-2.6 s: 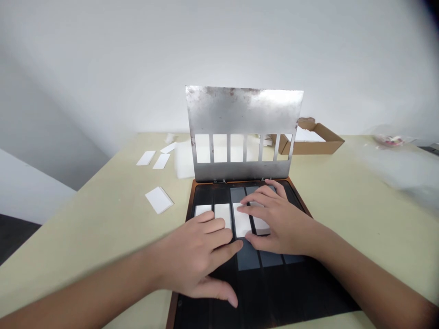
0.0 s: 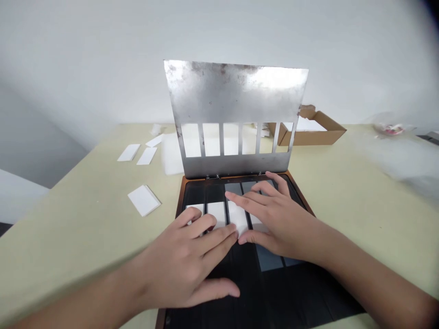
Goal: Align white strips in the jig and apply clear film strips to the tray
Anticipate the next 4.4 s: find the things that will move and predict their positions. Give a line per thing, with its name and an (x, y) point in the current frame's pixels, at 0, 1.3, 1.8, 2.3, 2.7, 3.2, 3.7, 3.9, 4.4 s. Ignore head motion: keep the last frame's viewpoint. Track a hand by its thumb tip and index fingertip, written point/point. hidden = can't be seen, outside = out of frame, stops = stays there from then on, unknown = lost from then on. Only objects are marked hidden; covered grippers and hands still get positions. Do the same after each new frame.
left hand: (240, 288)/(240, 241) (239, 279)/(241, 230) (237, 281)/(236, 234) (234, 263)/(243, 230) (236, 266)/(243, 227) (239, 272)/(243, 234) (241, 287)/(242, 239) (240, 288)/(240, 239) (240, 285)/(243, 231)
right hand: (239, 237)/(228, 197) (246, 233)/(229, 200) (242, 221)/(228, 200) (257, 212)/(228, 200) (254, 224)/(230, 201) (243, 249)/(229, 201) (237, 262)/(226, 205) (234, 240)/(228, 199) (239, 217)/(237, 210)

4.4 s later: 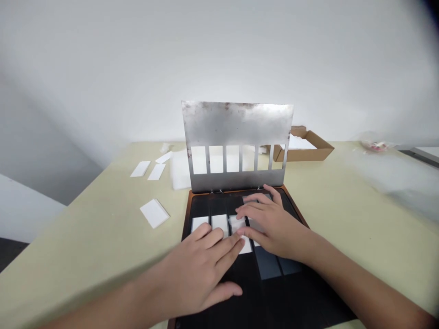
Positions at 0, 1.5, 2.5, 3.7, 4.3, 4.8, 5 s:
left hand: (243, 292)/(245, 241) (241, 289)/(247, 243) (260, 268)/(263, 255) (267, 312)/(272, 269) (267, 314)/(271, 271) (265, 309)/(272, 271) (265, 309)/(272, 271)
right hand: (241, 228)/(239, 222) (243, 237)/(251, 248) (275, 227)/(267, 201) (270, 241)/(260, 225) (272, 242)/(258, 228) (271, 241)/(264, 234) (271, 241)/(264, 234)

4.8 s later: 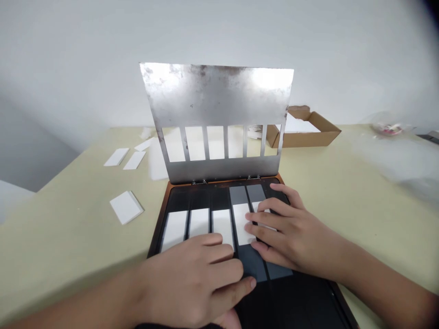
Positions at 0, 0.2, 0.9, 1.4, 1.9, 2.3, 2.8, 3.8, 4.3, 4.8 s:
left hand: (242, 321)/(254, 278) (243, 321)/(254, 278) (244, 323)/(254, 278) (244, 323)/(253, 278) (249, 301)/(252, 256) (245, 281)/(241, 255) (248, 326)/(245, 274) outside/(249, 271) (239, 272)/(248, 239) (250, 317)/(261, 283)
right hand: (256, 242)/(249, 233) (256, 242)/(248, 233) (254, 242)/(244, 229) (254, 240)/(248, 232) (255, 284)/(241, 221) (248, 285)/(239, 225) (250, 244)/(240, 222) (254, 245)/(247, 234) (244, 268)/(248, 234) (247, 233)/(235, 206)

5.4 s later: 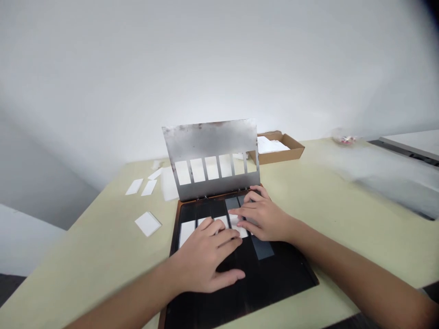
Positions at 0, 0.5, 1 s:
left hand: (243, 274)/(244, 243) (241, 266)/(242, 243) (240, 254)/(241, 235)
right hand: (239, 223)/(229, 214) (238, 244)/(228, 206) (236, 239)/(229, 214)

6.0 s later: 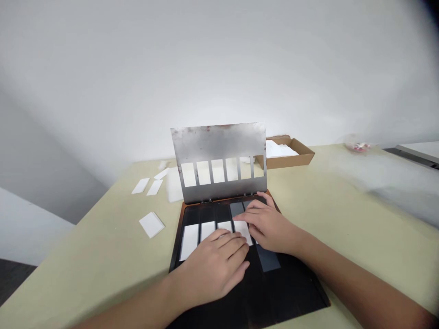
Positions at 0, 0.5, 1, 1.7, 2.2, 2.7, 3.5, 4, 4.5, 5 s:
left hand: (248, 263)/(253, 249) (247, 262)/(251, 247) (246, 262)/(251, 246) (242, 253)/(252, 241) (239, 249)/(250, 238) (243, 261)/(250, 245) (240, 250)/(248, 246) (241, 252)/(249, 245) (244, 257)/(248, 250) (245, 258)/(247, 247)
right hand: (252, 225)/(235, 224) (245, 217)/(234, 209) (240, 224)/(239, 220) (239, 224)/(241, 224) (239, 223)/(240, 222) (242, 227)/(243, 230) (243, 228)/(244, 231) (244, 229)/(243, 232) (261, 194)/(255, 207) (252, 215)/(253, 223)

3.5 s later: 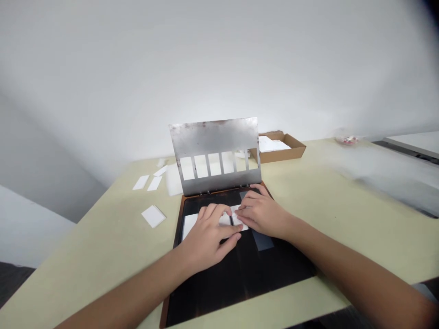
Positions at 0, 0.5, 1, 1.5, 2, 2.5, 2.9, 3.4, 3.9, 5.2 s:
clear film strip: (255, 217) (255, 217) (255, 217) (255, 217) (255, 217) (255, 217) (255, 217) (255, 217) (255, 217) (252, 208)
left hand: (236, 234)/(244, 231) (237, 236)/(244, 229) (240, 240)/(243, 234) (240, 240)/(242, 232) (241, 242)/(242, 230) (246, 233)/(239, 234) (249, 224)/(245, 226) (261, 256)/(265, 247) (265, 263)/(267, 249) (254, 239)/(260, 228)
right hand: (239, 216)/(239, 219) (239, 216)/(239, 220) (253, 182)/(248, 195) (246, 202)/(248, 211) (247, 208)/(244, 213) (255, 184)/(250, 196) (260, 191)/(256, 189) (258, 209)/(252, 196) (256, 209)/(256, 212) (256, 221)/(243, 196)

